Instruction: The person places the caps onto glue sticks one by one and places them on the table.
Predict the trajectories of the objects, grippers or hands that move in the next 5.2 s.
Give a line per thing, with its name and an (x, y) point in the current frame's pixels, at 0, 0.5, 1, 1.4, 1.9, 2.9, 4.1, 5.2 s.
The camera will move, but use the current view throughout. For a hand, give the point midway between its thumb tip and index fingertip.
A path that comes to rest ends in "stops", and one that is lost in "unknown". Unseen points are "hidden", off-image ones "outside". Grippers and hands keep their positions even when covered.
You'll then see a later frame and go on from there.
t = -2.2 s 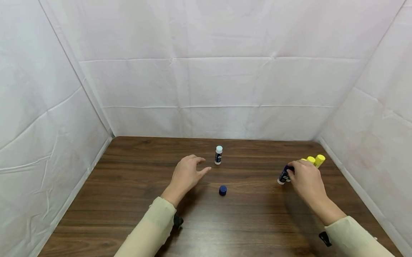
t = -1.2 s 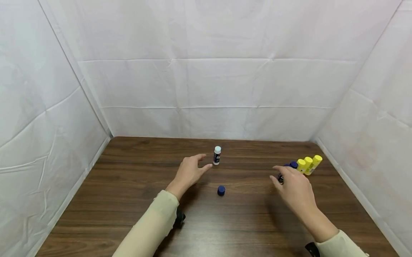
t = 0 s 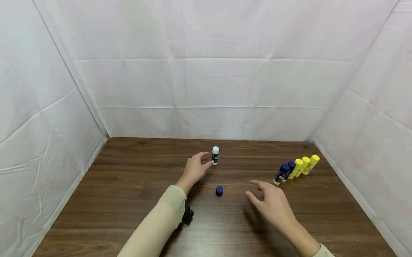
blue glue stick: (215, 156) (215, 155) (215, 156) (215, 156) (214, 156) (208, 157) (194, 167) (191, 172)
left hand: (213, 155) (216, 154) (218, 154) (218, 153) (216, 152) (211, 156) (199, 167) (194, 172)
right hand: (248, 183) (245, 187) (245, 188) (245, 188) (243, 187) (237, 185) (225, 185) (217, 190)

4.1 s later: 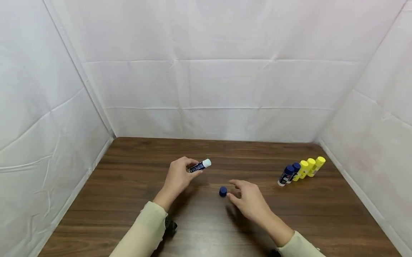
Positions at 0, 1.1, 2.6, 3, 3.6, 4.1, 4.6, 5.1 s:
blue glue stick: (198, 167) (195, 172) (190, 178) (192, 178) (195, 179) (197, 179) (199, 179) (202, 180)
blue glue stick cap: (223, 191) (223, 192) (221, 184) (220, 182) (217, 179) stops
left hand: (203, 167) (198, 173) (194, 178) (195, 178) (198, 178) (200, 179) (202, 179) (206, 178)
right hand: (229, 186) (221, 191) (222, 182) (221, 180) (219, 177) stops

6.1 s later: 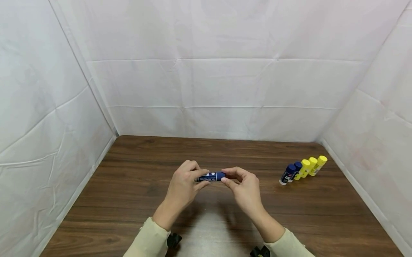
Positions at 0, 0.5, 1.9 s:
blue glue stick: (207, 177) (210, 180) (219, 180)
blue glue stick cap: (221, 176) (222, 179) (230, 178)
left hand: (212, 177) (213, 179) (221, 180)
right hand: (223, 173) (224, 176) (232, 174)

